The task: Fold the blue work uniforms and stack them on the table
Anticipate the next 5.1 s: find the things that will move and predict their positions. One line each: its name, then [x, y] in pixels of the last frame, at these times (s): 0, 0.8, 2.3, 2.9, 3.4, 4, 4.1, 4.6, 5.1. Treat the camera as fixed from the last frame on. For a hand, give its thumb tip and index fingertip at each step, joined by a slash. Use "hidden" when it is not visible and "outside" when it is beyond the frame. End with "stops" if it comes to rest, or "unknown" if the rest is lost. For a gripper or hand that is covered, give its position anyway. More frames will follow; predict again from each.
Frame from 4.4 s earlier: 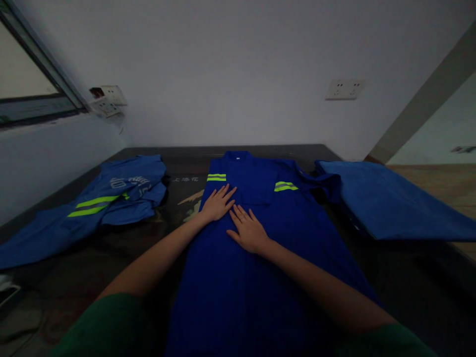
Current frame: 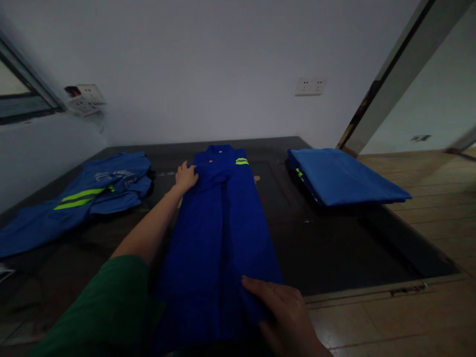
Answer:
left hand: [202, 175]/[201, 167] [212, 164]/[215, 163] [185, 223]/[180, 220] [179, 224]/[182, 221] [182, 229]/[184, 226] [217, 298]/[230, 283] [216, 297]/[230, 283] [217, 297]/[232, 273] [212, 294]/[228, 275]
right hand: [270, 316]/[243, 284] [249, 312]/[228, 297] [253, 212]/[258, 213] [257, 216]/[260, 206] [263, 220]/[262, 216] [243, 313]/[230, 316] [239, 320]/[227, 323] [234, 318]/[231, 318] [225, 322]/[222, 317]

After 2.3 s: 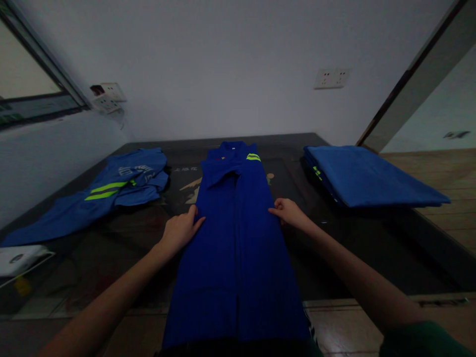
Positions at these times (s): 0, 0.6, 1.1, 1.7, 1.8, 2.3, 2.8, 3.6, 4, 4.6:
royal blue work shirt: [237, 233] [239, 235] [242, 234] [243, 235] [243, 235] [243, 237] [240, 235] [238, 215] [240, 197] [241, 198]
left hand: [202, 218]/[196, 215] [196, 219]/[198, 216] [199, 224]/[200, 221] [236, 293]/[248, 280] [235, 292]/[248, 279] [235, 292]/[250, 270] [230, 289]/[246, 271] [232, 181]/[241, 170] [232, 183]/[243, 177] [233, 180]/[240, 173]
right hand: [269, 210]/[274, 211] [273, 214]/[276, 205] [279, 219]/[279, 215] [264, 310]/[250, 312] [259, 317]/[247, 319] [254, 315]/[250, 314] [245, 317]/[241, 312] [275, 186]/[272, 183] [261, 148]/[260, 149] [257, 150]/[259, 146]

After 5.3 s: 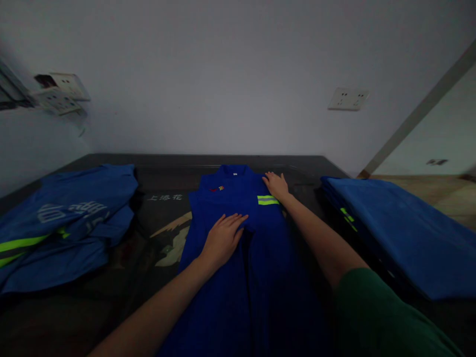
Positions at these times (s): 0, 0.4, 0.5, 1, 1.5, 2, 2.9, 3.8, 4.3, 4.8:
royal blue work shirt: [244, 253] [244, 255] [244, 255] [244, 260] [244, 276] [243, 286] [244, 282] [242, 280] [243, 275] [242, 274]
left hand: [240, 228]/[248, 217] [242, 229]/[247, 217] [242, 229]/[247, 218] [236, 221]/[246, 216] [230, 227]/[238, 224] [234, 250]/[244, 242] [244, 252]/[246, 246] [246, 251]/[249, 233] stops
right hand: [265, 175]/[265, 173] [255, 208]/[256, 196] [255, 213]/[251, 203] [251, 229]/[242, 229] [256, 228]/[251, 229] [245, 227]/[238, 227] [252, 207]/[249, 211] [259, 204]/[259, 200] [256, 217]/[253, 203] [272, 210]/[263, 202]

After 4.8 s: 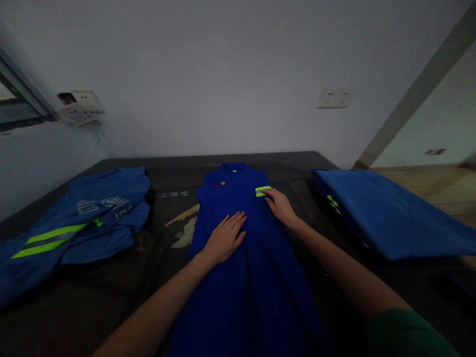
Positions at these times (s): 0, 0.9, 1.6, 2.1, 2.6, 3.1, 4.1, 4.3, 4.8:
royal blue work shirt: [242, 251] [244, 260] [245, 261] [246, 262] [243, 261] [241, 252] [245, 259] stops
left hand: [244, 232]/[247, 219] [227, 230]/[236, 222] [234, 232]/[241, 227] [239, 229]/[243, 230] [221, 203]/[217, 194] [227, 200]/[225, 190] [232, 231]/[236, 232] [232, 232]/[235, 234] [241, 233]/[248, 221]
right hand: [266, 199]/[259, 193] [247, 212]/[244, 211] [246, 213]/[244, 213] [243, 214]/[242, 211] [242, 215]/[239, 201] [243, 216]/[239, 204] [246, 214]/[241, 209] [245, 215]/[244, 204] [247, 219]/[250, 205]

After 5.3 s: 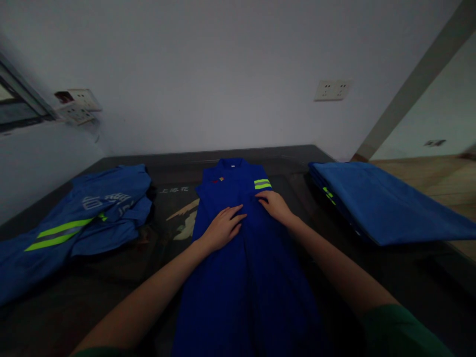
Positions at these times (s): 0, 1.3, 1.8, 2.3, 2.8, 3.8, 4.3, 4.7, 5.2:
left hand: [239, 225]/[247, 217] [200, 194]/[198, 186] [199, 189]/[197, 184] unknown
right hand: [260, 200]/[254, 196] [240, 196]/[238, 185] [235, 198]/[234, 190] [236, 197]/[236, 190] [236, 197]/[236, 191] [257, 176]/[257, 174] [263, 177]/[266, 177] [264, 176]/[267, 175] [240, 183]/[240, 175]

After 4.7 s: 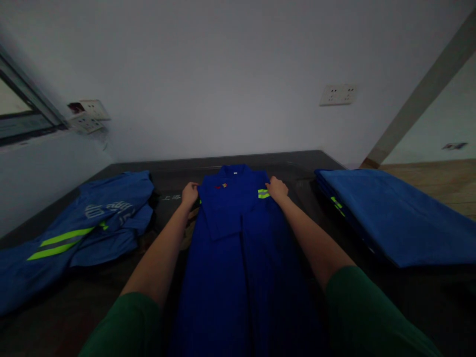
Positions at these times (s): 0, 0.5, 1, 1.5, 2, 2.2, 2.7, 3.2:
royal blue work shirt: [242, 253] [242, 253] [243, 250] [244, 254] [244, 256] [244, 258] [243, 263] [242, 266]
left hand: [194, 187]/[198, 185] [225, 196]/[221, 187] [228, 197]/[230, 191] [237, 206]/[238, 196] [239, 236]/[236, 201] [240, 236]/[234, 205] [258, 281]/[263, 259] [256, 343]/[279, 319]
right hand: [267, 184]/[271, 182] [242, 191]/[243, 182] [246, 185]/[246, 182] [235, 208]/[240, 213] [235, 205]/[240, 211] [235, 207]/[240, 212] [235, 207]/[234, 202] [230, 207]/[230, 196]

